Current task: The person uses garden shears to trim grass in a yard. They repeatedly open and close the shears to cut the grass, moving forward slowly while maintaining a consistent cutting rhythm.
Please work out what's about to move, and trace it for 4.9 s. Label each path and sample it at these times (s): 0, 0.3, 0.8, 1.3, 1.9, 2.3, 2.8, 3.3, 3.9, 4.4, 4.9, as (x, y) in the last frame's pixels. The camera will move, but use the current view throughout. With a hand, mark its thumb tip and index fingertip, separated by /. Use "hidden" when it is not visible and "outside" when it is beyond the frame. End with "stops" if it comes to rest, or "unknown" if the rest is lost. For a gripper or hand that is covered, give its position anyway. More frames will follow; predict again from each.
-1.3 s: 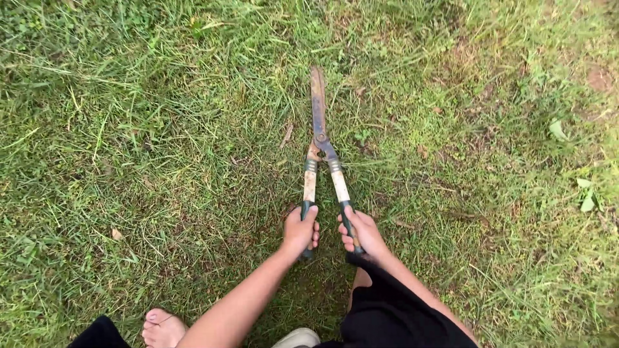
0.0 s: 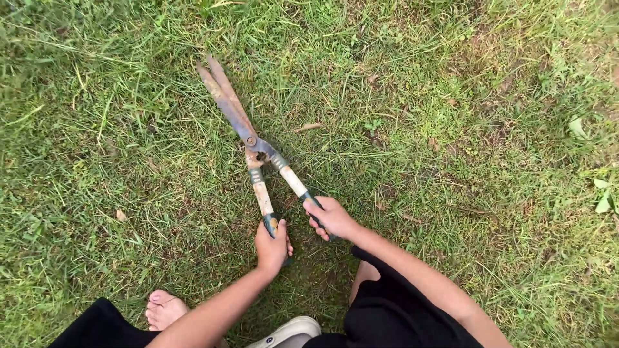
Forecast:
rusty garden shears with white and green handles: (253, 144) (304, 148) (301, 151) (289, 172) (299, 123) (299, 126) (305, 134) (302, 147) (305, 154) (296, 129) (297, 132)
left hand: (282, 221)/(281, 230) (290, 233)/(284, 238) (285, 234)/(280, 239) (261, 256)/(259, 252) (279, 198)/(275, 204) (285, 199)/(282, 205) (285, 209)/(281, 216) (277, 223)/(271, 227) (282, 230)/(277, 236) (301, 204)/(301, 209) (290, 209)/(287, 215)
right hand: (306, 202)/(307, 214) (341, 222)/(338, 234) (340, 224)/(341, 235) (336, 238)/(340, 249) (336, 185)/(333, 199) (336, 186)/(332, 200) (352, 191)/(348, 205) (347, 205)/(341, 220) (348, 215)/(343, 229) (327, 189)/(322, 204) (344, 187)/(339, 203)

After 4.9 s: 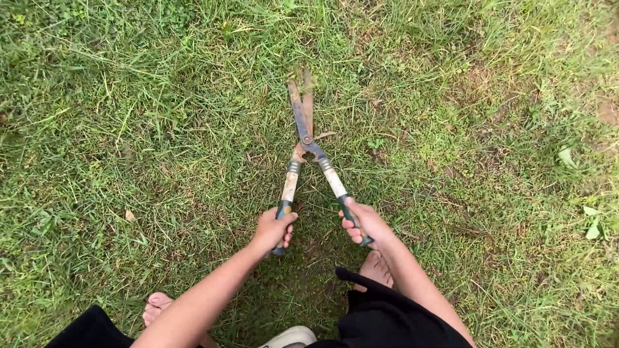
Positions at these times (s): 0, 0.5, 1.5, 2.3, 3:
rusty garden shears with white and green handles: (307, 143) (304, 143) (298, 145) (326, 157) (220, 189)
left hand: (294, 215)/(291, 221) (287, 216)/(284, 220) (314, 218)/(311, 221) (308, 234)/(303, 233) (189, 281)/(182, 280)
right hand: (347, 197)/(341, 213) (339, 197)/(334, 214) (313, 212)/(313, 223) (352, 228)/(353, 236) (289, 245)/(297, 255)

